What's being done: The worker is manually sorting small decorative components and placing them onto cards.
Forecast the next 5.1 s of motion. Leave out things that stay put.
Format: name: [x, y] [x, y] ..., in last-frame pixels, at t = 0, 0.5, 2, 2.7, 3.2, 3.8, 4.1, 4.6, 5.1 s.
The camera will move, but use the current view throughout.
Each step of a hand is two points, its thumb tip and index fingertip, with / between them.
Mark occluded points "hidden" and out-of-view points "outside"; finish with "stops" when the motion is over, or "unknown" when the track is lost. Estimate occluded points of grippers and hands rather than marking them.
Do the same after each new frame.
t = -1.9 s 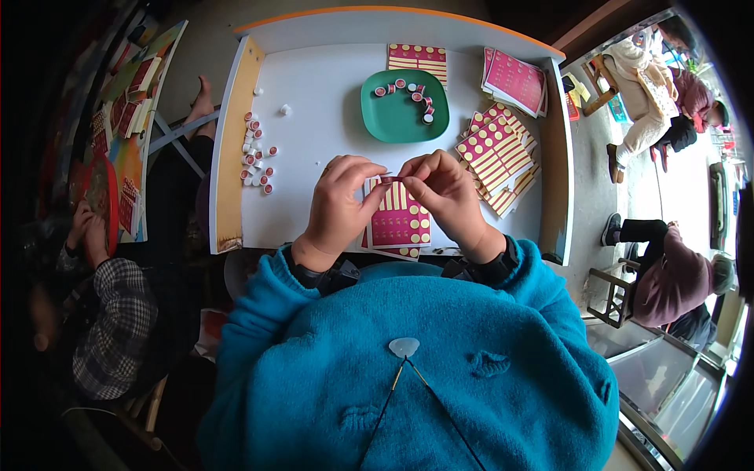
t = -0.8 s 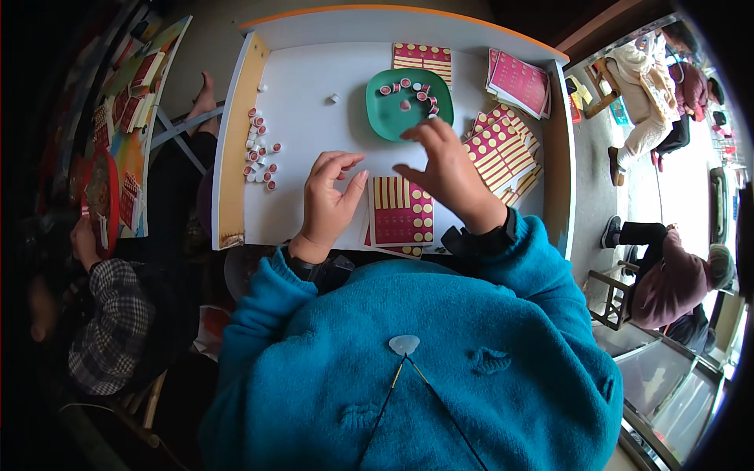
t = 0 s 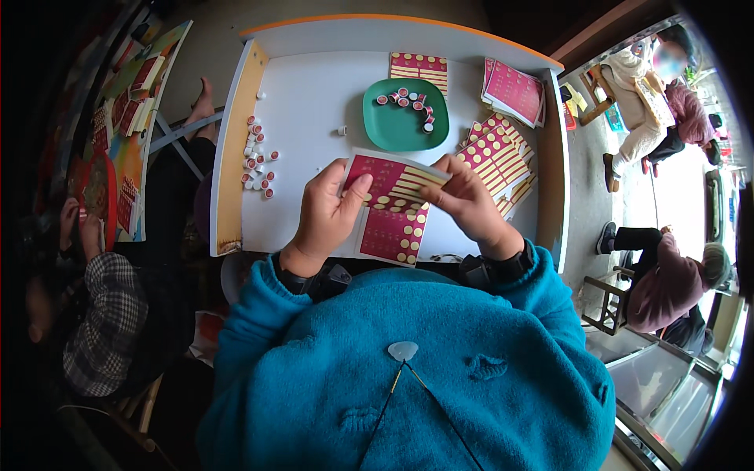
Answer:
small white cap with pink label: [342, 131] [342, 131] [342, 131] [342, 131] [330, 113] [384, 184] [388, 188] [399, 181] [418, 190]
pink sticker sheet with yellow stripes and dots: [392, 183] [396, 202] [398, 217] stops
left hand: [370, 180]/[365, 176] [378, 183]/[385, 167] [378, 189]/[375, 190] [359, 163]/[354, 154] [341, 125]/[336, 117] [376, 190]/[383, 176] [377, 194]/[384, 179] [384, 191]/[386, 177] [401, 202]/[403, 187]
right hand: [422, 197]/[419, 174] [403, 186]/[401, 183] [422, 188]/[423, 183] [403, 213]/[416, 177] [409, 206]/[419, 174] [395, 189]/[424, 183] [398, 188]/[422, 184] [403, 191]/[414, 185] [408, 188]/[410, 183]

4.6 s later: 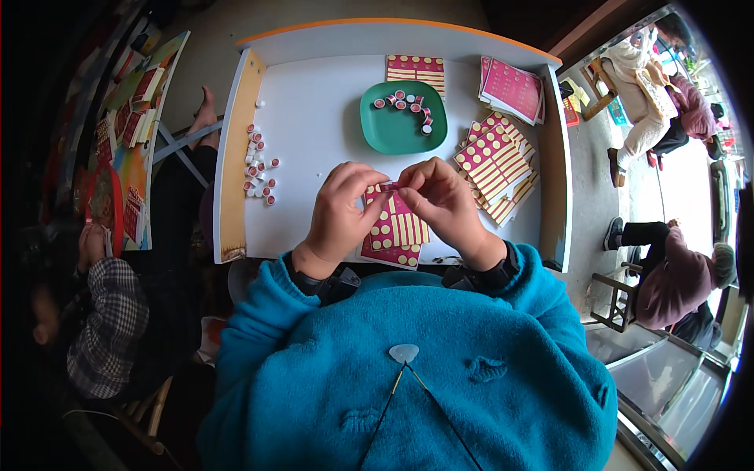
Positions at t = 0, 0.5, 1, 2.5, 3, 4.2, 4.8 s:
small white cap with pink label: [386, 187] [403, 197] [395, 143] hidden hidden hidden hidden
left hand: [383, 195]/[384, 181] [400, 206]/[400, 190] [365, 185]/[358, 163] [386, 199]/[384, 189] [383, 198]/[384, 188] [398, 216]/[395, 196] [273, 168]/[263, 163]
right hand: [402, 194]/[412, 188] [405, 191]/[408, 186] [403, 155]/[407, 125] [410, 191]/[433, 190] [402, 190]/[423, 191] [402, 205]/[404, 193] [402, 164]/[412, 135]

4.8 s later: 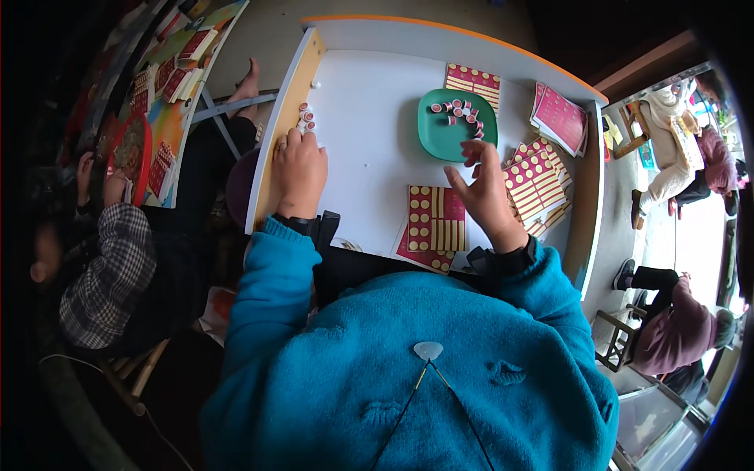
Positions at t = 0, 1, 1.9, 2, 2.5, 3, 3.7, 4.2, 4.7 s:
small white cap with pink label: hidden [429, 193] [439, 201] [436, 198] [436, 199] [438, 212] [449, 119] stops
left hand: [318, 150]/[309, 142] [429, 201]/[429, 191] [437, 208]/[439, 195] [439, 209]/[440, 194] [428, 199]/[437, 189] [445, 225]/[449, 203] [310, 140]/[310, 131] [425, 206]/[428, 196] [436, 201]/[437, 191]
right hand: [448, 169]/[463, 143] [459, 202]/[474, 203] [448, 196]/[457, 196] [451, 197]/[461, 195] [447, 205]/[459, 201] [449, 217]/[451, 202] [457, 194]/[463, 172] [455, 209]/[456, 196] [464, 196]/[484, 196]

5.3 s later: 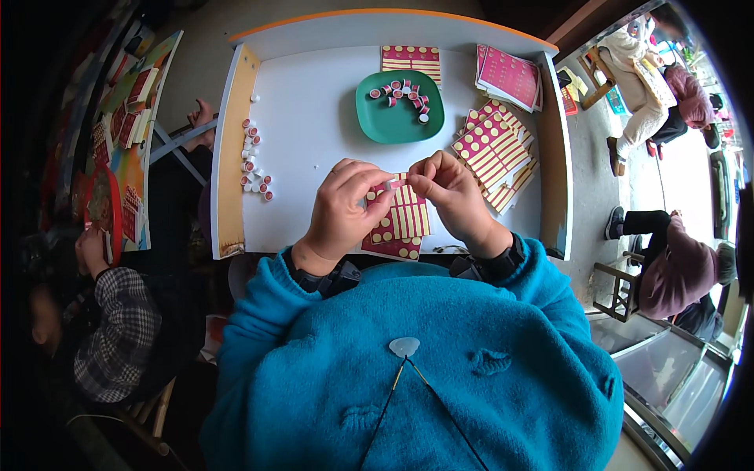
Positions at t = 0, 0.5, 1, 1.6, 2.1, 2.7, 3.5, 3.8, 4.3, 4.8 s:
left hand: [386, 190]/[386, 179] [382, 185]/[385, 172] [395, 198]/[397, 178] [388, 186]/[382, 173] [278, 179]/[264, 174] [388, 194]/[392, 182] [390, 193]/[391, 180] [390, 195]/[393, 182] [391, 196]/[390, 182] [387, 188]/[391, 176]
right hand: [409, 180]/[429, 181] [400, 189]/[412, 186] [401, 190]/[413, 182] [383, 205]/[399, 186] [396, 144]/[408, 116] [421, 186]/[417, 171] [409, 188]/[435, 183] [402, 190]/[429, 185] [409, 182]/[421, 183] [408, 189]/[424, 185]

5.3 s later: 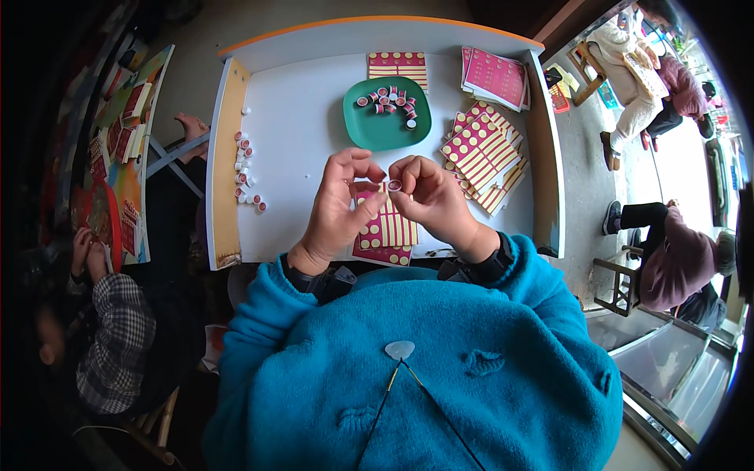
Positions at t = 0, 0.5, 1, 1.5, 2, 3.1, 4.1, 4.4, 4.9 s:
small white cap with pink label: [395, 185] [386, 202] hidden hidden hidden hidden hidden hidden hidden
pink sticker sheet with yellow stripes and dots: [388, 218] [388, 218] [388, 213] [453, 156] [501, 156] stops
pink sticker sheet with yellow dots: [383, 253] [383, 253] [383, 253] [386, 227] [389, 230] [387, 207] stops
left hand: [382, 189]/[371, 158] [378, 190]/[371, 165] [351, 201]/[346, 180] [362, 204]/[360, 180] [374, 207]/[365, 195] [370, 200]/[367, 173] [380, 232]/[386, 202] [381, 233]/[384, 207] [378, 232]/[382, 216]
right hand: [388, 196]/[405, 188] [381, 213]/[395, 194] [390, 201]/[390, 167] [460, 155]/[464, 135] [410, 212]/[410, 189] [407, 190]/[401, 172] [411, 236]/[400, 199] [412, 237]/[401, 202] [414, 230]/[403, 214]

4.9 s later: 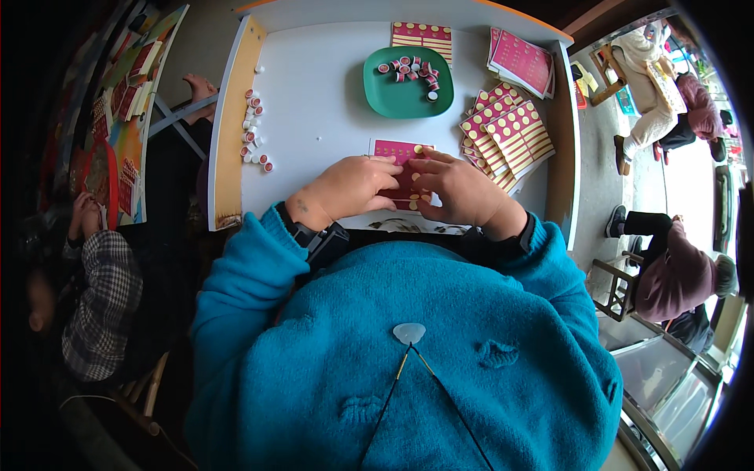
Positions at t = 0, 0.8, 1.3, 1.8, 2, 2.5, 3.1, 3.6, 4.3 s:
pink sticker sheet with yellow dots: [401, 173] [409, 174] [398, 186] [388, 198] [386, 199] [389, 200] [394, 190] [411, 182] [401, 181]
left hand: [388, 203]/[392, 187] [402, 210]/[411, 178] [400, 178]/[402, 125] [393, 168]/[399, 154] [394, 167]/[396, 157] [382, 171]/[389, 160] [386, 163]/[385, 159] [386, 149]/[382, 149] [380, 149]/[378, 151]
right hand: [425, 204]/[415, 186] [432, 146]/[426, 145] [417, 165]/[420, 164] [414, 169]/[411, 173] [410, 169]/[415, 165] [412, 174]/[415, 166] [407, 169]/[409, 161] [429, 154]/[439, 152] [405, 176]/[390, 146]

